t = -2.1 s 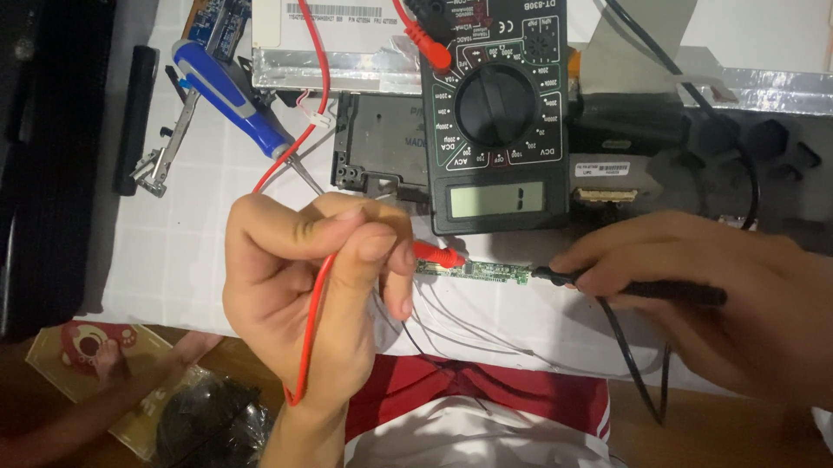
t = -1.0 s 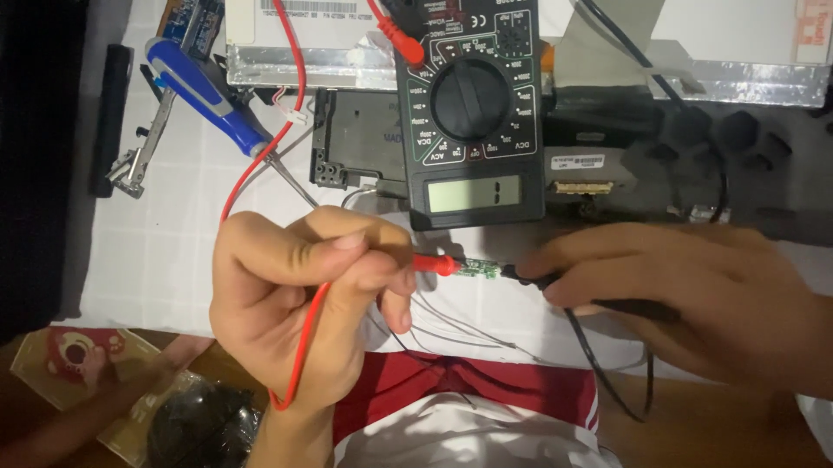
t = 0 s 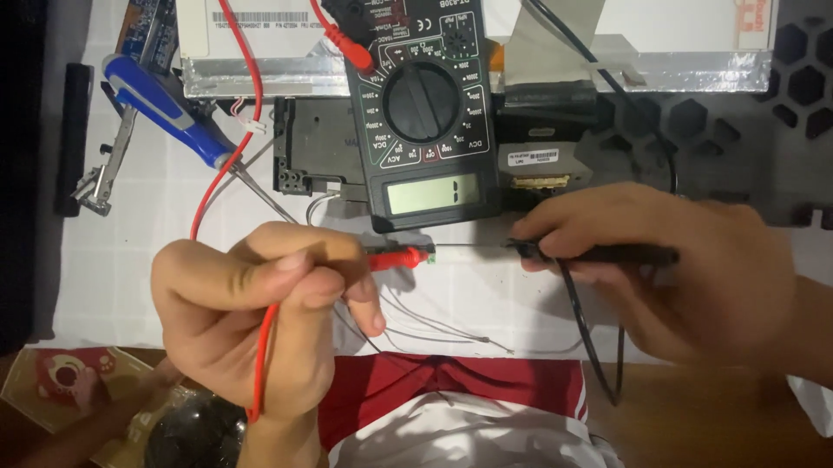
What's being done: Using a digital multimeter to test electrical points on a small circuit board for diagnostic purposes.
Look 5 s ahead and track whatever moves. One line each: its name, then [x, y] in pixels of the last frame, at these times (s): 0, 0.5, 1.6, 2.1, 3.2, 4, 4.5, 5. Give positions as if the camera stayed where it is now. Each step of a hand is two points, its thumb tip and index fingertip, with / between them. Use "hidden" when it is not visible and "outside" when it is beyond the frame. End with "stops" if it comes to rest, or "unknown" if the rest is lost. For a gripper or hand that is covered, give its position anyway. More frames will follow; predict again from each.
red multimeter probe: [385, 260] [411, 273] [392, 279] [387, 276] [386, 275] [362, 272] stops
black multimeter probe: [601, 254] [592, 270] [598, 253] [579, 265] [578, 269] stops
small green circuit board: [383, 248] [416, 256] [465, 272] [448, 274] stops
left hand: [329, 271]/[302, 264] [354, 298]/[325, 283] [346, 283]/[315, 278] [350, 276]/[314, 276] [349, 273]/[314, 272] [318, 241]/[282, 256] stops
right hand: [582, 259]/[553, 246] [577, 280]/[548, 257] [596, 264]/[553, 234] [576, 273]/[542, 248] [572, 272]/[539, 261] stops

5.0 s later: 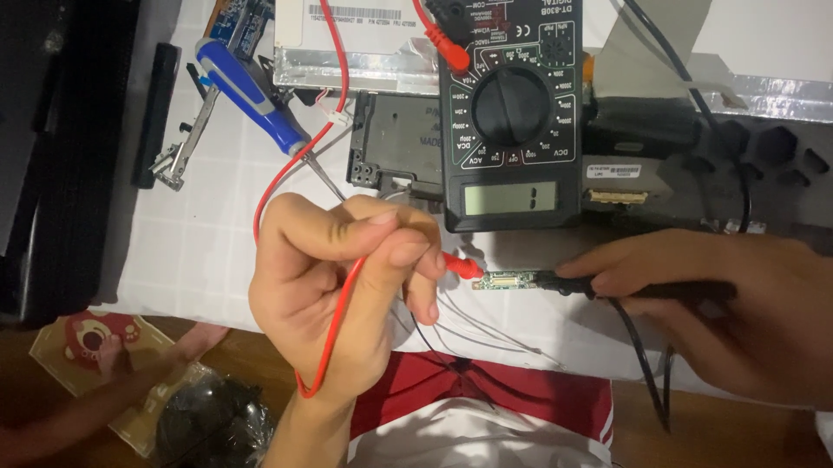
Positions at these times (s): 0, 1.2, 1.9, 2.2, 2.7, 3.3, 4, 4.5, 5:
red multimeter probe: [454, 264] [454, 262] [454, 261] [453, 262] [454, 262] [455, 261] [462, 262] [475, 273] [488, 275]
left hand: [408, 237]/[377, 246] [410, 235]/[382, 242] [412, 237]/[380, 245] [410, 236]/[381, 245] [413, 239]/[381, 246] [416, 239]/[387, 244] [420, 238]/[393, 243] [447, 286]/[438, 267] [448, 293]/[437, 263]

